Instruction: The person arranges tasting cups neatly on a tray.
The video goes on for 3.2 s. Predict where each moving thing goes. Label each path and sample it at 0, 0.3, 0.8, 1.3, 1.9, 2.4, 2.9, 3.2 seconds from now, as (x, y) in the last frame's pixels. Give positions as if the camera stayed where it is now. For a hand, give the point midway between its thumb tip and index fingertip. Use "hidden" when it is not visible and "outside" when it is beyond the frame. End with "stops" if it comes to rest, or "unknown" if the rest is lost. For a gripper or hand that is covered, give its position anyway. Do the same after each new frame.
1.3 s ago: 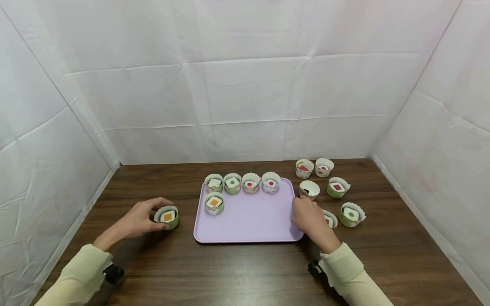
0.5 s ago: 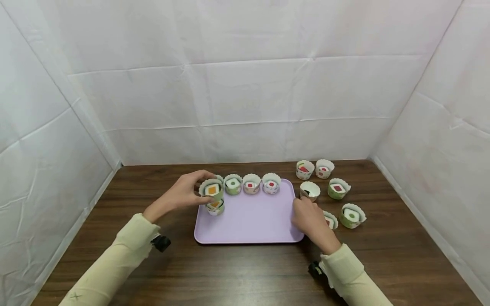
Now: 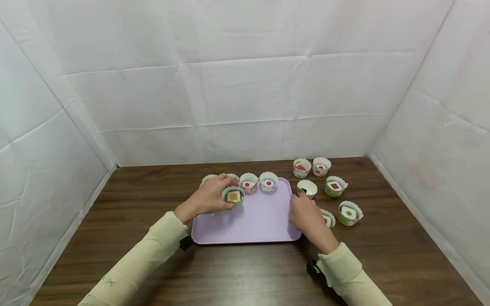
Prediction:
pink paper cup with dark red-centered sushi: (326, 220) (326, 220) (326, 220) (321, 221) (290, 199) (257, 199) stops
left hand: (239, 195) (241, 199) (238, 196) (202, 196) (203, 202) stops
right hand: (296, 207) (303, 198) (310, 214) (316, 218) (286, 196) (255, 197) (251, 199) (251, 199)

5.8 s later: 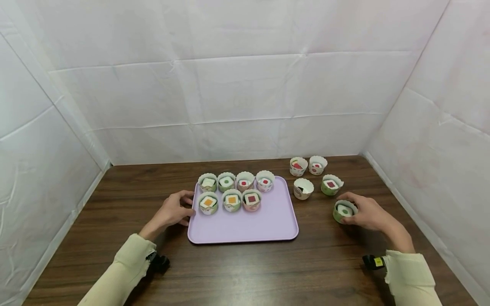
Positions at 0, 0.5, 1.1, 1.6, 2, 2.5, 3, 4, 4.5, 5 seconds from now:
green paper cup with green-centered sushi: (345, 212) (344, 211) (337, 203) (324, 201) (314, 196) (303, 195) (291, 194) (274, 198) stops
right hand: (337, 208) (337, 207) (330, 199) (318, 196) (309, 194) (299, 193) (287, 193) (273, 194) stops

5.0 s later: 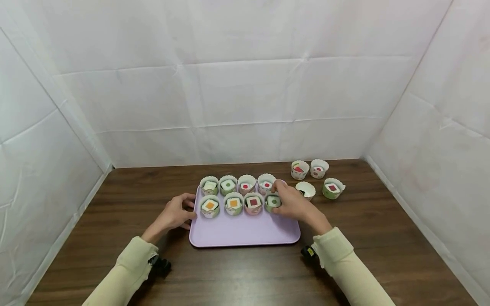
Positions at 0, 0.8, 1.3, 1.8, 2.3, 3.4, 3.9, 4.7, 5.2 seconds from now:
right hand: (273, 199) (279, 195) (313, 178) (334, 179) (334, 179) (329, 182) stops

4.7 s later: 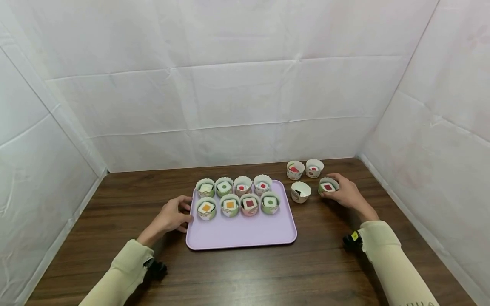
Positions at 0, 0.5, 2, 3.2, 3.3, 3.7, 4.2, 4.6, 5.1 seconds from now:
green paper cup with dark red-centered sushi: (328, 188) (328, 187) (326, 183) (303, 184) (301, 185) (290, 187) (277, 193) (266, 200) (257, 203)
right hand: (323, 182) (323, 182) (321, 179) (300, 180) (298, 181) (286, 184) (273, 191) (263, 197) (255, 200)

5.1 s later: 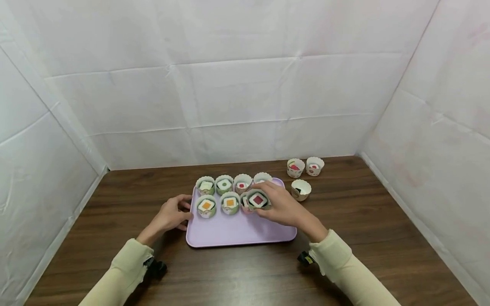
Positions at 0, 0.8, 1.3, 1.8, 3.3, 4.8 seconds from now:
green paper cup with dark red-centered sushi: (257, 201) (245, 206) (228, 215) (215, 221) (202, 229) (202, 230)
right hand: (255, 198) (242, 203) (225, 212) (214, 216) (201, 225) (203, 225)

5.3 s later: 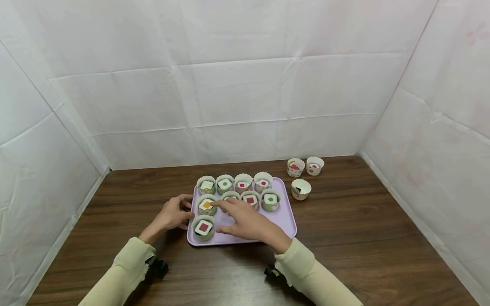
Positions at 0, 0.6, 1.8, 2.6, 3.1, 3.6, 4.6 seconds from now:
right hand: (217, 214) (237, 200) (287, 182) (297, 184) stops

